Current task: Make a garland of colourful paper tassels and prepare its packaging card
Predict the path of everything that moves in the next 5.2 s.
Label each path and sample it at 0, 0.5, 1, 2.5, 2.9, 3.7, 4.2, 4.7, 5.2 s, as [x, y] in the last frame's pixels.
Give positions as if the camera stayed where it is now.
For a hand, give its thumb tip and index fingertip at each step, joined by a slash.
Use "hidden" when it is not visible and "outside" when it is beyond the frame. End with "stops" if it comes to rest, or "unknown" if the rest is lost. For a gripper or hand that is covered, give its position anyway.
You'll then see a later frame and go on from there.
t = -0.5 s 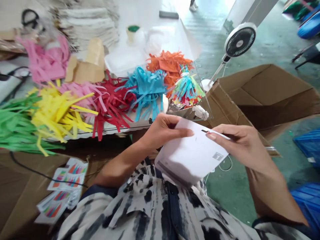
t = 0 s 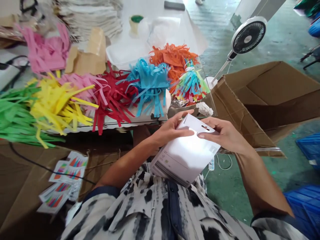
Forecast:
left hand: [195, 133]/[194, 114] [194, 139]/[191, 128] [191, 136]/[189, 131] [192, 146]/[190, 135] [191, 152]/[191, 138] [192, 148]/[191, 137] [192, 147]/[190, 135] stops
right hand: [198, 137]/[195, 128] [196, 138]/[193, 125] [197, 136]/[195, 121] [199, 142]/[197, 127] [197, 142]/[195, 130] [197, 136]/[194, 127] [193, 138]/[190, 127] stops

